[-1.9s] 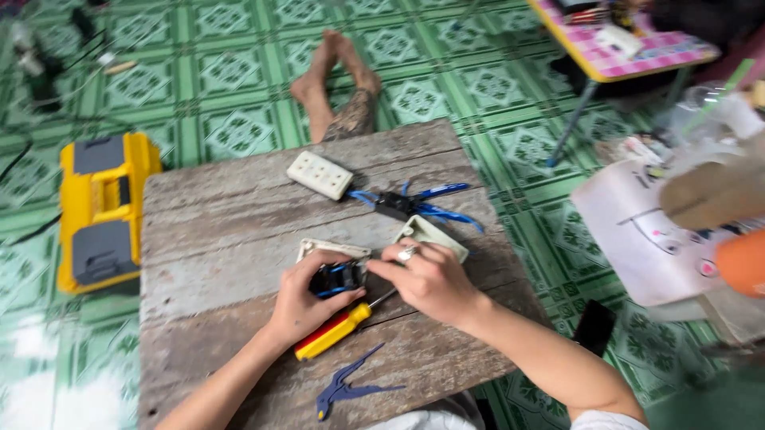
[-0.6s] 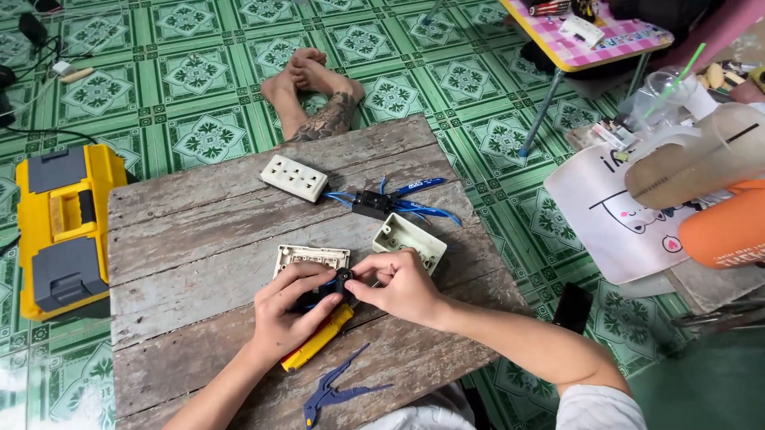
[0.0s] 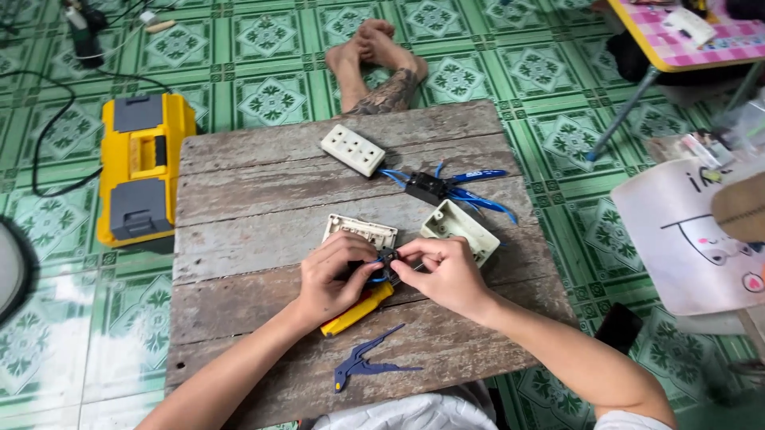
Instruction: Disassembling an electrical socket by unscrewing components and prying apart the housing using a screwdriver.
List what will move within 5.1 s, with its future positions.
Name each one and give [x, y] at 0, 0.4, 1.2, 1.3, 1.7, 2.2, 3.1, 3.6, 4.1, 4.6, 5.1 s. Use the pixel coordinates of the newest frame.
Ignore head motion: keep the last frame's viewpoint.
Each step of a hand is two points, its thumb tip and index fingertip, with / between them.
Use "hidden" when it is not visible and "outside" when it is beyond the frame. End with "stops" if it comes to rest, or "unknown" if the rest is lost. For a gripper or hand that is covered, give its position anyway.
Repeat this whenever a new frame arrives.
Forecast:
black socket modules with blue wires: [368, 272] [358, 270] [351, 257] stops
small black socket module: [386, 259] [389, 258] [376, 242] [376, 242] [375, 242] [374, 242] [377, 243] stops
left hand: [381, 259]/[376, 260] [368, 253]/[368, 251] [384, 259]/[368, 228] [384, 259]/[367, 227] [383, 259]/[367, 226] [383, 258]/[367, 229] stops
right hand: [402, 268]/[397, 257] [399, 264]/[395, 256] [412, 250]/[407, 253] [407, 249]/[403, 252] [411, 250]/[409, 259] [407, 252]/[404, 257] stops

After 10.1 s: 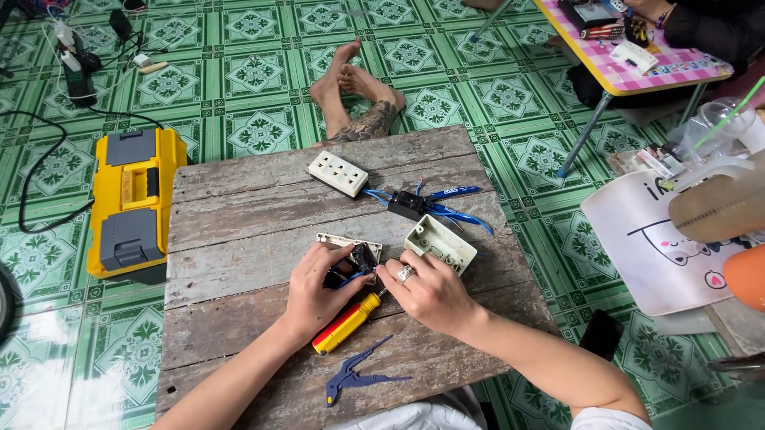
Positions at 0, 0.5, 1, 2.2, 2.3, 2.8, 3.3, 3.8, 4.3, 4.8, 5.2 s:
black socket modules with blue wires: [342, 272] [342, 274] [338, 274] [361, 282] hidden hidden hidden hidden hidden hidden hidden
small black socket module: [363, 257] [364, 258] [360, 255] [380, 266] [381, 267] [379, 279] [383, 276] stops
left hand: [368, 273]/[353, 247] [368, 273]/[355, 246] [365, 271]/[349, 242] [368, 272]/[365, 274] [369, 274]/[363, 275] [376, 288]/[361, 291] [373, 286]/[368, 288] [372, 280]/[369, 281] [372, 277]/[370, 278] [366, 274]/[374, 275] [376, 279]/[372, 273]
right hand: [389, 269]/[382, 272] [400, 271]/[382, 270] [394, 268]/[378, 263] [388, 281]/[381, 251] [389, 278]/[383, 249] [385, 289]/[382, 267] [387, 283]/[385, 261] [382, 283]/[375, 252] stops

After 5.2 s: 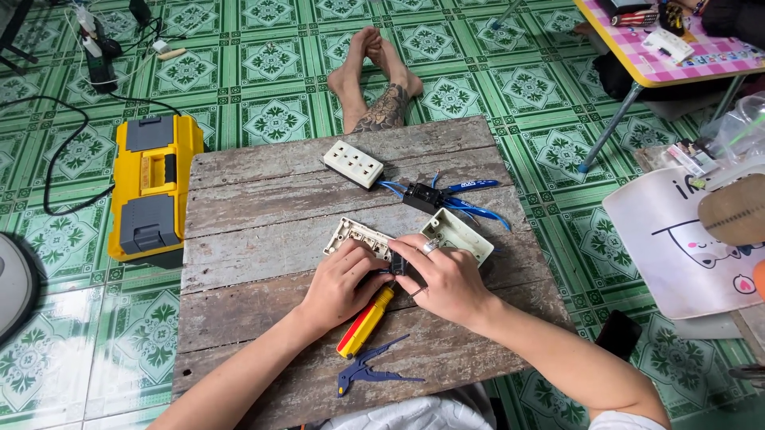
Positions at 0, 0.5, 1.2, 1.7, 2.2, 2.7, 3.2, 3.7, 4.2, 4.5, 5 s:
black socket modules with blue wires: hidden hidden [380, 284] [364, 291] [355, 268] [357, 274] [360, 273] hidden hidden hidden hidden
small black socket module: [398, 264] [396, 268] [394, 267] [390, 267] [371, 248] [376, 248] stops
white socket faceplate: [357, 245] [380, 246] [368, 249] [376, 254] [382, 273] stops
left hand: [389, 271]/[385, 264] [391, 273]/[382, 275] [383, 277]/[377, 279] [383, 285]/[374, 291] [370, 263]/[367, 272] [374, 263]/[368, 271] [377, 265]/[367, 273] [378, 267]/[369, 274] [383, 266]/[372, 276] [383, 268]/[372, 276] [377, 269]/[373, 271]
right hand: [398, 273]/[390, 245] [399, 272]/[386, 251] [398, 269]/[387, 248] [395, 275]/[385, 252] [411, 275]/[418, 254] [413, 271]/[415, 266] [403, 262]/[406, 263] [399, 263]/[401, 265] [404, 263]/[398, 264] [406, 260]/[399, 265] [408, 260]/[399, 247]

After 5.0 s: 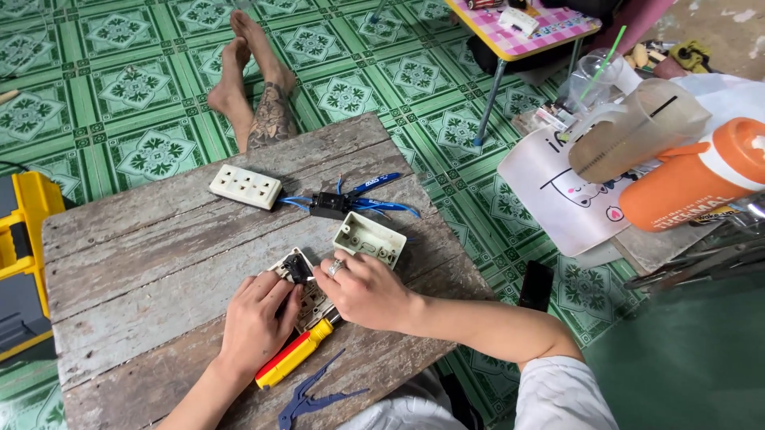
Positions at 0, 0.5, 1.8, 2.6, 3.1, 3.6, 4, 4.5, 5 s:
small black socket module: [298, 269] [297, 268] [296, 276] [297, 272] [318, 290] [317, 287] [295, 268] [297, 271] [301, 272]
white socket faceplate: [304, 293] [304, 293] [304, 293] [304, 293] [284, 279] [282, 283] [297, 292] stops
left hand: [298, 291]/[294, 294] [298, 292]/[295, 293] [300, 292]/[290, 303] [299, 290]/[289, 299] [310, 304]/[301, 310] [307, 298]/[302, 300] [287, 285]/[282, 290] [293, 283]/[286, 292] [294, 284]/[289, 291]
right hand: [329, 274]/[317, 263] [327, 275]/[315, 271] [329, 280]/[319, 288] [326, 276]/[321, 286] [320, 300]/[299, 266] [319, 301]/[310, 263] [321, 284]/[323, 268] [320, 276]/[323, 279] [320, 276]/[321, 279]

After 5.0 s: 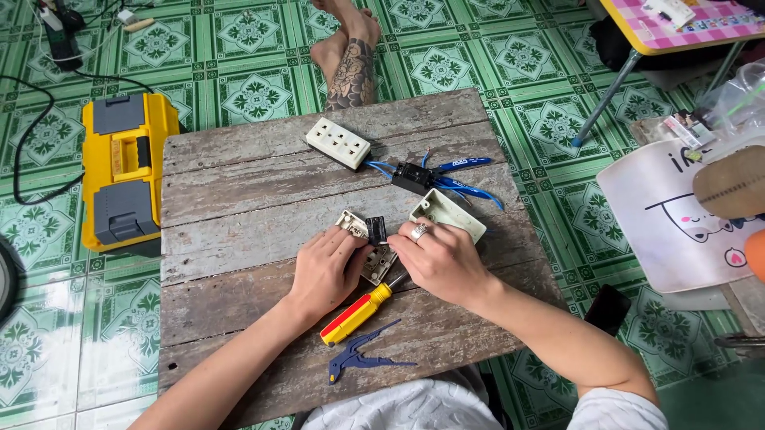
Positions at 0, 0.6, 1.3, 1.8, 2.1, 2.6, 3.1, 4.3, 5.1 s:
black socket modules with blue wires: hidden hidden hidden hidden hidden [353, 261] [357, 259] [298, 240] [298, 240]
small black socket module: [377, 231] [377, 230] [376, 228] [392, 245] [392, 240] [395, 242] [394, 245] [393, 254] hidden
left hand: [369, 241]/[362, 247] [372, 244]/[364, 249] [373, 242]/[364, 247] [382, 256]/[377, 257] [379, 257]/[372, 254] [366, 249]/[364, 243] [367, 255]/[368, 238] [385, 279]/[371, 238] [360, 342]/[357, 330]
right hand: [394, 238]/[395, 242] [398, 239]/[394, 242] [396, 235]/[400, 241] [387, 261]/[387, 223] [393, 258]/[391, 221] [412, 251]/[385, 221] [412, 257]/[387, 224] [408, 264]/[379, 232] [397, 254]/[388, 241]

